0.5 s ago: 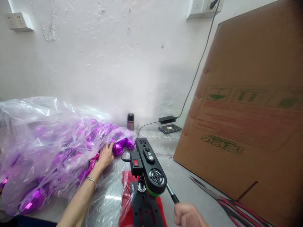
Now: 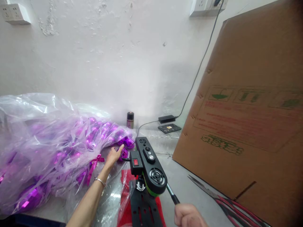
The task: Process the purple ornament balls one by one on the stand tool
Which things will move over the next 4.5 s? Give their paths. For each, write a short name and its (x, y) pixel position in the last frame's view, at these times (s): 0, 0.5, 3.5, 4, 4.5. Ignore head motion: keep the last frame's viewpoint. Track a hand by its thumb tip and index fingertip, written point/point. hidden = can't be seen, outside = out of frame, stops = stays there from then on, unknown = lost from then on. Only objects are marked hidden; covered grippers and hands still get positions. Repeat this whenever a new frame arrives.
purple faceted ornament ball: (123, 153) (115, 165) (146, 217) stops
left hand: (123, 147)/(120, 146) (113, 156)/(116, 157) outside/(139, 194) stops

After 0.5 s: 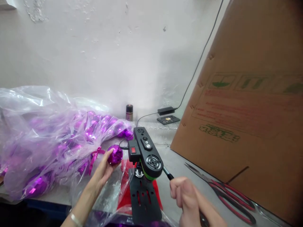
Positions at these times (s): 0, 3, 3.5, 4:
purple faceted ornament ball: (115, 155) (145, 199) stops
left hand: (113, 147)/(116, 148) (148, 209)/(139, 180) stops

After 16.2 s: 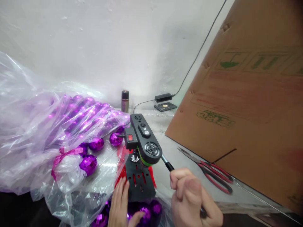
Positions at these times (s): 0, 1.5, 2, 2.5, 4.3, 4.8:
purple faceted ornament ball: (116, 139) (119, 138) (129, 178) (136, 166) (140, 168) (141, 167)
black mini drill press with lever: (146, 139) (146, 134) (146, 132) (147, 132) hidden hidden
left hand: (138, 205)/(128, 182) (121, 133)/(117, 136) (124, 177)/(120, 166) (136, 172)/(126, 157) (143, 179)/(135, 160) (143, 178)/(136, 159)
right hand: (189, 173)/(178, 200) (169, 172)/(161, 187) (169, 165)/(165, 186) (169, 165)/(164, 184) unknown

